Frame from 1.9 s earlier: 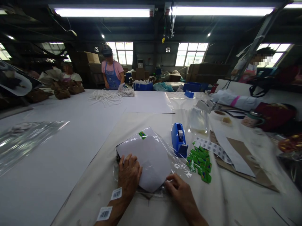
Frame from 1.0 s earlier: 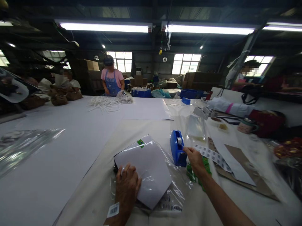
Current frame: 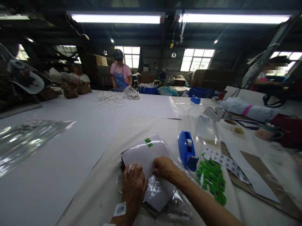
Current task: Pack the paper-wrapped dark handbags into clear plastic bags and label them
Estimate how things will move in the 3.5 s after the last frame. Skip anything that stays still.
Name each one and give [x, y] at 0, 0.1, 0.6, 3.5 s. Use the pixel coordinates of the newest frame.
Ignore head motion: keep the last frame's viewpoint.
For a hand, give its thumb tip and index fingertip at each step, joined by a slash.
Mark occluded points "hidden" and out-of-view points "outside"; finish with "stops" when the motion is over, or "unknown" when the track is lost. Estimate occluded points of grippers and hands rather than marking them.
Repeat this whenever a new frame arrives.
paper-wrapped dark handbag in clear plastic bag: [148, 169] [147, 167] [150, 169] [141, 174]
left hand: [146, 175]/[146, 174] [146, 176]/[146, 174] [145, 175]/[146, 174] [142, 211]/[137, 188]
right hand: [157, 172]/[156, 172] [158, 171]/[156, 172] [160, 167]/[163, 158] outside

